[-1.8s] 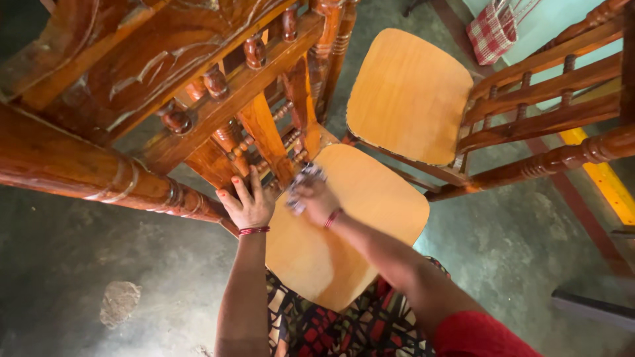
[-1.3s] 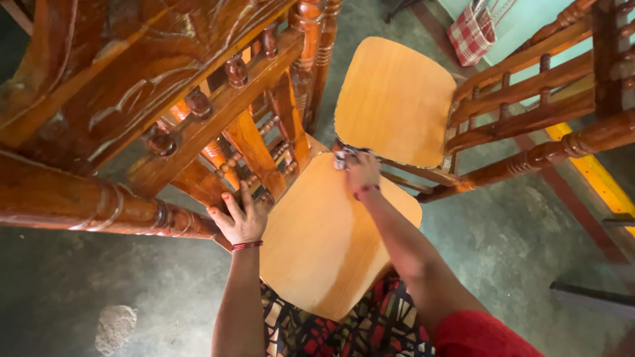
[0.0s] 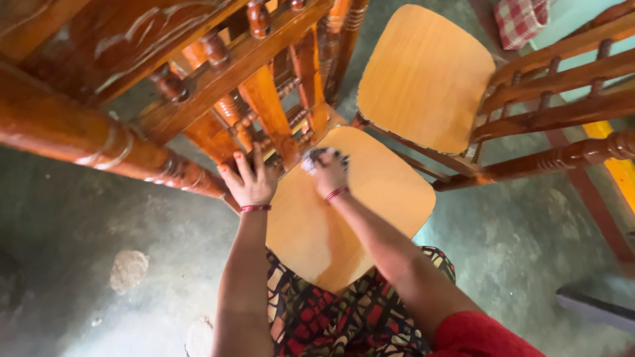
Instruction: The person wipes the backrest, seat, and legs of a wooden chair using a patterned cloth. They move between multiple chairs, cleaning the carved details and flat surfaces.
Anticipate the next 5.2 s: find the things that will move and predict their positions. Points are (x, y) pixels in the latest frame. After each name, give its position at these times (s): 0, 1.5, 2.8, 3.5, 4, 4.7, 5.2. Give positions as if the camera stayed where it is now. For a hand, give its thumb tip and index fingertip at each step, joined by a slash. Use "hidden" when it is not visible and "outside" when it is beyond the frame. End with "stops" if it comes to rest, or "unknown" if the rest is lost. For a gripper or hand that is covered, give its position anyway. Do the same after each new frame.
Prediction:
black and pink patterned cloth: (321, 159) (276, 229) outside outside outside outside outside
carved wooden chair: (283, 154) (255, 302) outside outside outside outside outside
left hand: (265, 162)/(257, 147) (77, 303)/outside outside outside outside outside outside
right hand: (317, 165)/(311, 157) (282, 236)/(275, 211) outside outside outside outside outside

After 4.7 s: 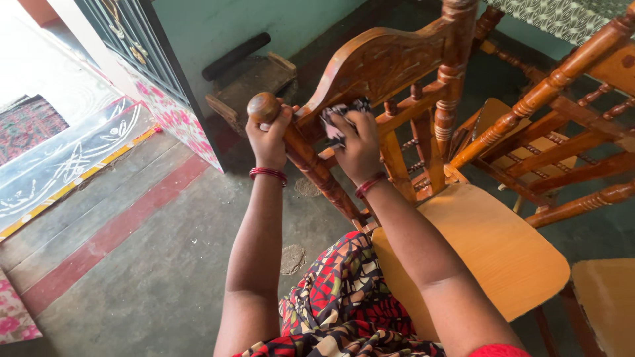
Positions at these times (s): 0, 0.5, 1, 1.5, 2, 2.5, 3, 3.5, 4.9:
black and pink patterned cloth: (343, 119) (332, 130) (396, 110) (367, 118) (385, 109) (341, 135) (352, 132) (387, 98) (393, 63)
carved wooden chair: (405, 188) (407, 187) (410, 184) (413, 180) (412, 181) (414, 184) (411, 184) (414, 185) (417, 183)
left hand: (287, 110)/(279, 101) (295, 104)/(288, 94) (300, 104)/(292, 94) (302, 101)/(294, 91) (305, 100)/(298, 90) (304, 100)/(297, 90) (303, 100)/(295, 90) (304, 102)/(296, 91) (301, 106)/(294, 95)
right hand: (338, 136)/(335, 119) (331, 148)/(322, 130) (387, 111)/(390, 101) (361, 124)/(360, 109) (381, 118)/(379, 97) (344, 143)/(338, 134) (356, 137)/(355, 126) (384, 110)/(389, 88) (395, 73)/(398, 50)

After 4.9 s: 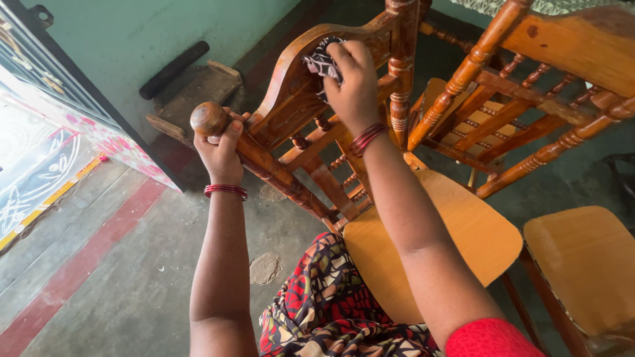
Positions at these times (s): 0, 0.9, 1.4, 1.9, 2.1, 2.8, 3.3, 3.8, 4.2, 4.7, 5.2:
black and pink patterned cloth: (325, 61) (335, 55) (357, 119) (319, 66) (316, 63) (327, 109) (303, 55) (405, 21) (398, 62) (393, 63) (337, 102)
carved wooden chair: (371, 181) (368, 182) (370, 188) (365, 185) (365, 184) (370, 183) (371, 182) (385, 176) stops
left hand: (235, 121)/(226, 110) (239, 117)/(229, 107) (236, 120)/(226, 111) (241, 119)/(230, 109) (241, 120)/(231, 109) (242, 119)/(232, 109) (244, 123)/(233, 111) (251, 115)/(241, 103) stops
right hand: (330, 71)/(327, 48) (342, 64)/(340, 38) (368, 110)/(367, 97) (311, 71)/(311, 53) (313, 80)/(308, 67) (324, 79)/(325, 77) (266, 92)/(258, 68) (397, 42)/(402, 17) (404, 64)/(410, 46) (399, 57)/(403, 40) (339, 95)/(361, 72)

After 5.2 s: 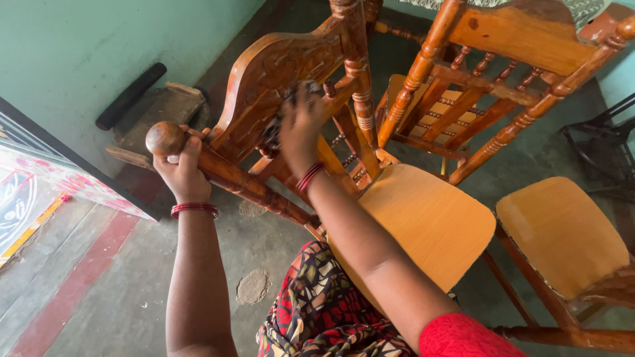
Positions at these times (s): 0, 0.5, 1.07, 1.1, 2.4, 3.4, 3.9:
black and pink patterned cloth: (288, 114) (221, 130) (247, 132) (248, 131) (259, 117) (345, 107) (351, 103)
carved wooden chair: (347, 183) (352, 191) (376, 191) (378, 189) (368, 188) (361, 192) (355, 192)
left hand: (194, 140)/(184, 130) (204, 141)/(199, 121) (253, 164)/(241, 132) (268, 173)/(257, 140) (295, 162)/(296, 151) (245, 95)/(234, 103) (245, 87)/(236, 92)
right hand: (289, 106)/(306, 82) (210, 174)/(197, 135) (236, 147)/(230, 102) (237, 147)/(231, 104) (249, 130)/(248, 82) (337, 113)/(360, 96) (355, 101)/(365, 86)

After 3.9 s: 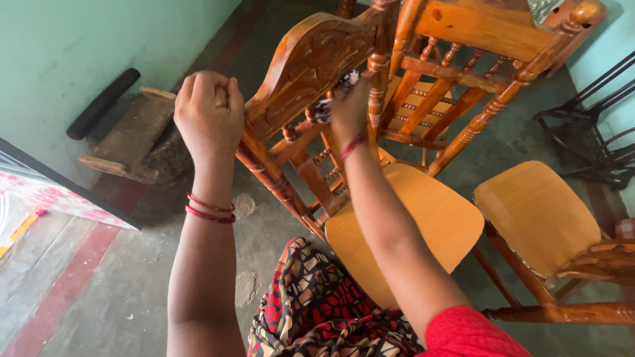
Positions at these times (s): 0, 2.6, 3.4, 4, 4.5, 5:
black and pink patterned cloth: (337, 95) (363, 23) (365, 107) (353, 150) (389, 177) (440, 204)
carved wooden chair: (347, 180) (346, 162) (352, 165) (358, 155) (353, 167) (322, 188)
left hand: (231, 81)/(223, 86) (213, 107)/(207, 109) (214, 105)/(212, 103) (205, 105)/(206, 97) (196, 105)/(195, 96) (105, 189)/(106, 185)
right hand: (341, 92)/(351, 77) (375, 11)/(386, 1) (369, 96)/(380, 91) (357, 159)/(357, 138) (398, 182)/(396, 168) (439, 211)/(450, 197)

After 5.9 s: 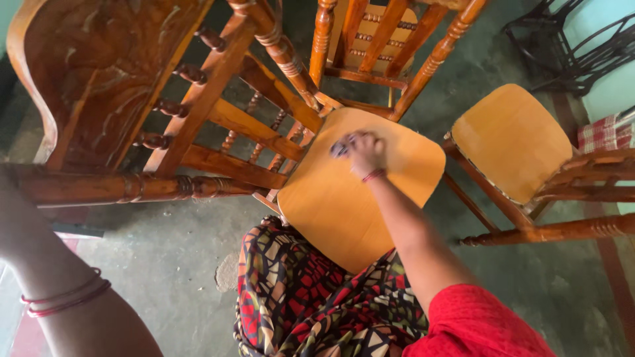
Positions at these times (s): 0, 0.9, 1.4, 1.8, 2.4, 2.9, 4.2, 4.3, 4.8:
black and pink patterned cloth: (347, 146) (359, 182) (303, 210) (315, 224) (296, 208) (260, 149) outside outside outside
carved wooden chair: (290, 151) (293, 148) (286, 150) (275, 157) (211, 176) (197, 191) outside (245, 270) (266, 243)
left hand: (8, 167)/(25, 168) (47, 86)/(74, 98) (23, 109)/(26, 120) outside outside outside unknown
right hand: (347, 155)/(345, 139) (359, 197)/(360, 180) (303, 238)/(307, 203) (315, 235)/(309, 219) (307, 210)/(304, 206) (260, 151)/(265, 148) outside outside outside

